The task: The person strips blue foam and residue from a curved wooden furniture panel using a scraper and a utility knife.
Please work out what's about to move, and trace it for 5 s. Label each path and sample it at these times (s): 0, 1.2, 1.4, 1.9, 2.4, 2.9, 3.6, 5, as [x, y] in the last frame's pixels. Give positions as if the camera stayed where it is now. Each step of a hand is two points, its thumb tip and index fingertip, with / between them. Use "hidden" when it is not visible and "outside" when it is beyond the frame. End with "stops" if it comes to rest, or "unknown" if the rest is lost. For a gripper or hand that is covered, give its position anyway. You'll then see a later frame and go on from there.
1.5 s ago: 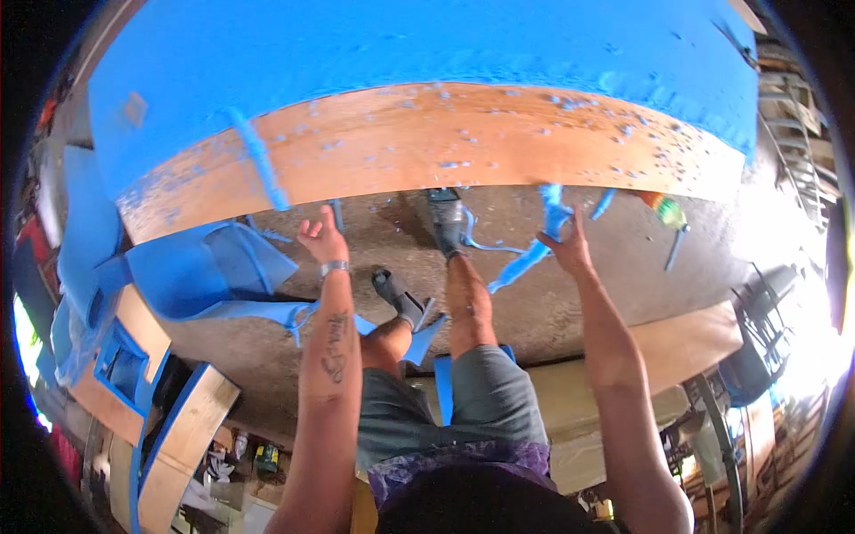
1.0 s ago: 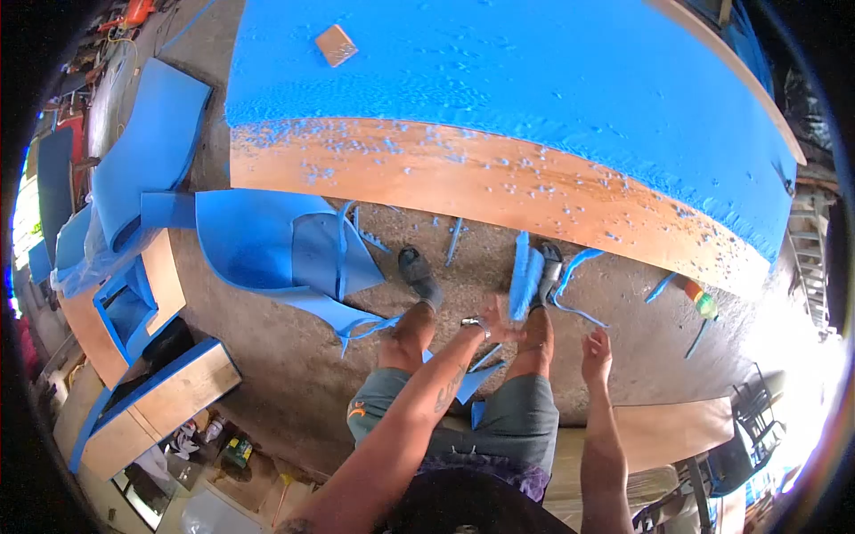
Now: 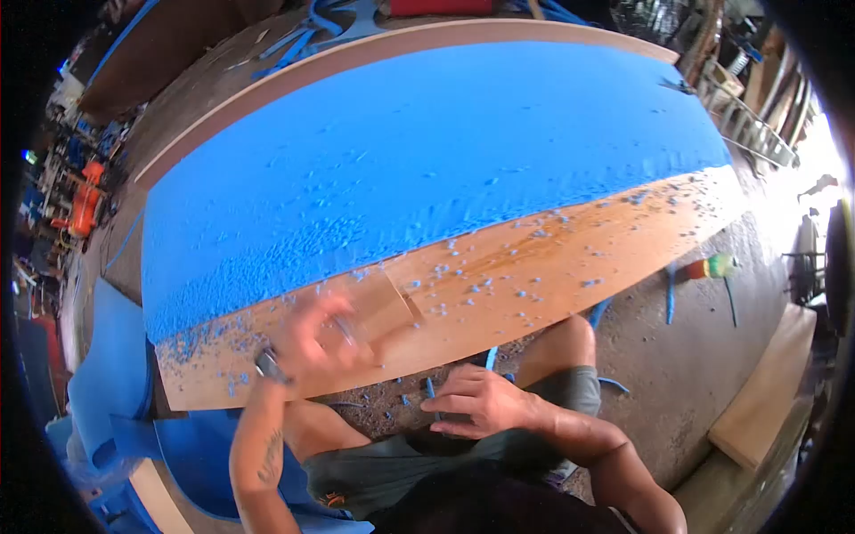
small wooden scraper block: [358, 320] [354, 249] [485, 211] [464, 207] [477, 202] [433, 199] [399, 235] [279, 271]
left hand: [335, 329]/[336, 305] [282, 294]/[262, 278] [247, 298]/[217, 280] [247, 295]/[216, 277] [245, 297]/[217, 280] [239, 295]/[214, 281] unknown
right hand: [438, 423]/[428, 398] [395, 248]/[401, 229] [442, 229]/[463, 207] [427, 228]/[446, 210] [446, 223]/[466, 199] [417, 236]/[408, 218] [409, 261]/[397, 244] [295, 284]/[283, 264]

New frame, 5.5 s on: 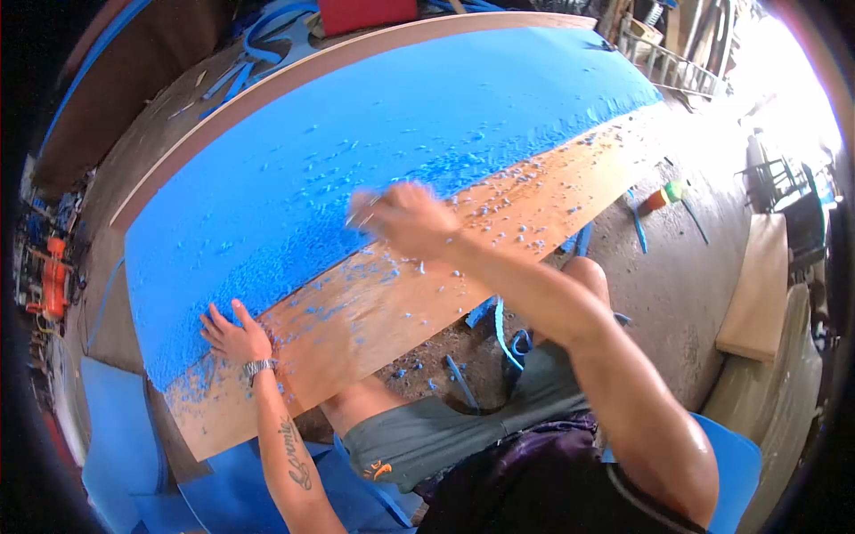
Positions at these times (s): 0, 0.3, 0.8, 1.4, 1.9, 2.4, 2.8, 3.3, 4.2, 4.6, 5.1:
small wooden scraper block: [369, 211] [501, 157] [506, 141] [435, 171] [459, 161] [420, 184] [467, 173] [508, 145] [470, 150] [538, 114] [454, 150]
right hand: [401, 212]/[389, 201] [485, 174]/[477, 160] [498, 160]/[491, 148] [457, 178]/[441, 166] [483, 173]/[469, 161] [440, 199]/[417, 186] [500, 180]/[480, 168] [532, 158]/[513, 145] [493, 161]/[477, 150] [538, 134]/[526, 116] [465, 162]/[446, 154]

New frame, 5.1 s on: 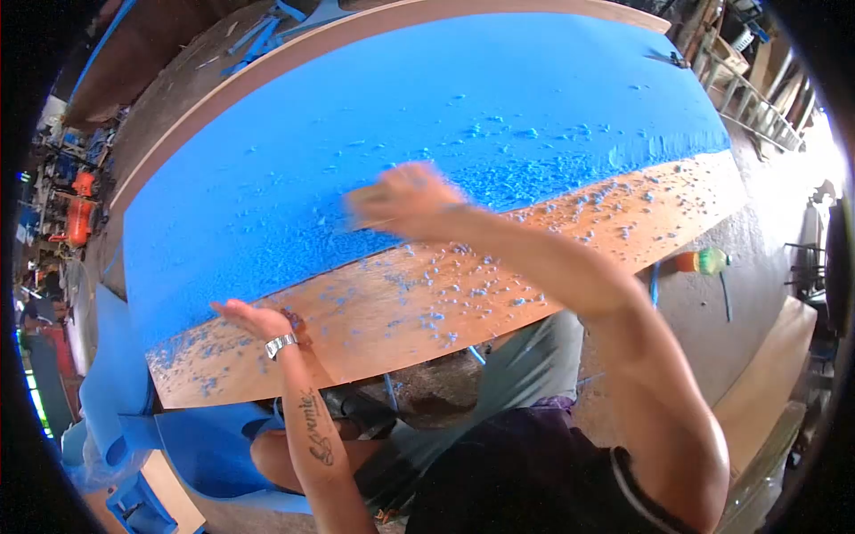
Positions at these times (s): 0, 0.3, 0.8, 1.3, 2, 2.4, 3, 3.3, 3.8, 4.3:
small wooden scraper block: [369, 207] [421, 197] [534, 164] [523, 173] [611, 167] [585, 181] [672, 145] [631, 148] [661, 136] [675, 148]
left hand: [226, 302]/[210, 304] [233, 292]/[215, 294] [244, 274]/[221, 280] [256, 264]/[226, 272] [269, 266]/[240, 257] unknown
right hand: [376, 227]/[361, 209] [438, 217]/[419, 199] [556, 175]/[540, 161] [554, 185]/[539, 165] [604, 190]/[589, 171] [591, 198]/[577, 183] [667, 164]/[660, 147] [641, 169]/[630, 149] [660, 149]/[649, 134] [673, 164]/[666, 146]

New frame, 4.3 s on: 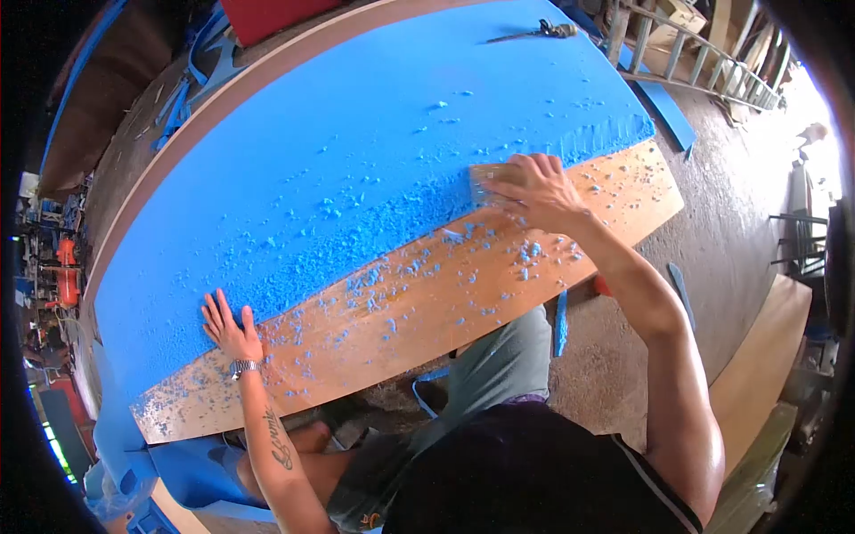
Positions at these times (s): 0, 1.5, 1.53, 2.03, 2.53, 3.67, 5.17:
small wooden scraper block: [490, 184] [452, 178] [404, 201] [454, 178] [502, 157] [642, 132] [554, 140]
right hand: [489, 208]/[468, 188] [469, 198]/[445, 187] [428, 219]/[402, 211] [475, 209]/[450, 193] [532, 175]/[516, 159] [639, 148]/[634, 128] [572, 158]/[561, 137]

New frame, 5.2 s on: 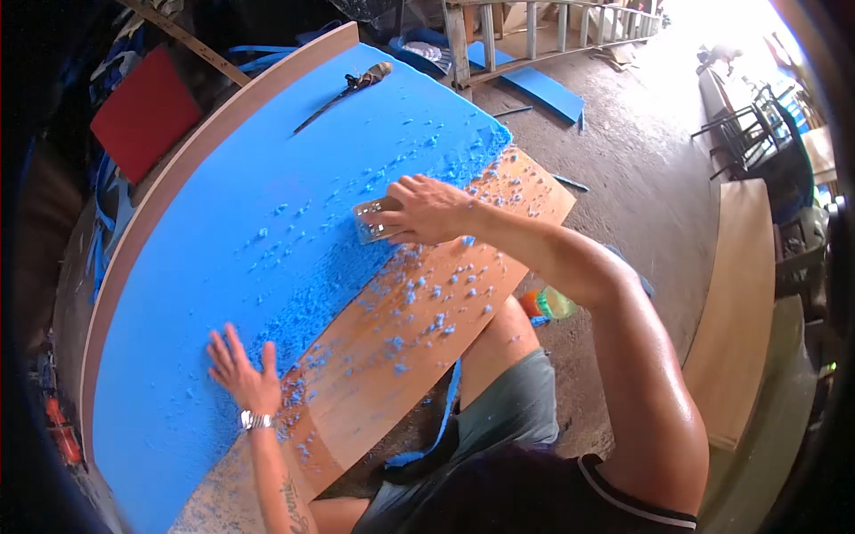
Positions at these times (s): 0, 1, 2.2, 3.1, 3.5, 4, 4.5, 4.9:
small wooden scraper block: [375, 220] [471, 143] [510, 114] [481, 146] [448, 182] [462, 175] [472, 175] [454, 185]
right hand: [403, 229]/[383, 211] [481, 159]/[461, 142] [521, 127]/[508, 107] [491, 168]/[470, 148] [473, 193]/[451, 181] [479, 191]/[462, 181] [490, 193]/[470, 175] [479, 196]/[455, 186]

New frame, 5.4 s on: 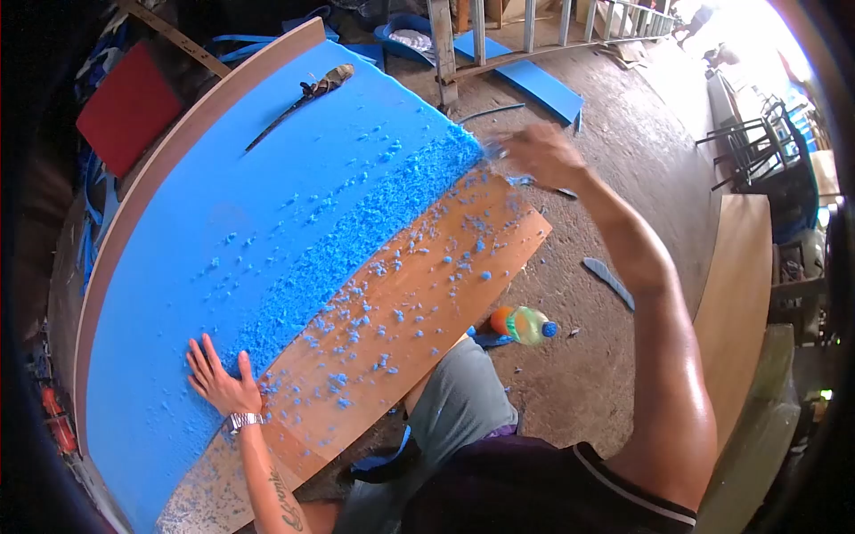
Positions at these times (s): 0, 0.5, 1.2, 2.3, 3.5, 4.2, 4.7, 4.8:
small wooden scraper block: [501, 151] [513, 129] [516, 132] [506, 137] [519, 161] [454, 154] [381, 192] [263, 319]
right hand: [512, 165]/[493, 140] [512, 150]/[500, 118] [524, 152]/[513, 121] [511, 162]/[500, 129] [525, 179]/[513, 151] [465, 176]/[446, 155] [393, 211]/[382, 201] [291, 320]/[266, 303]

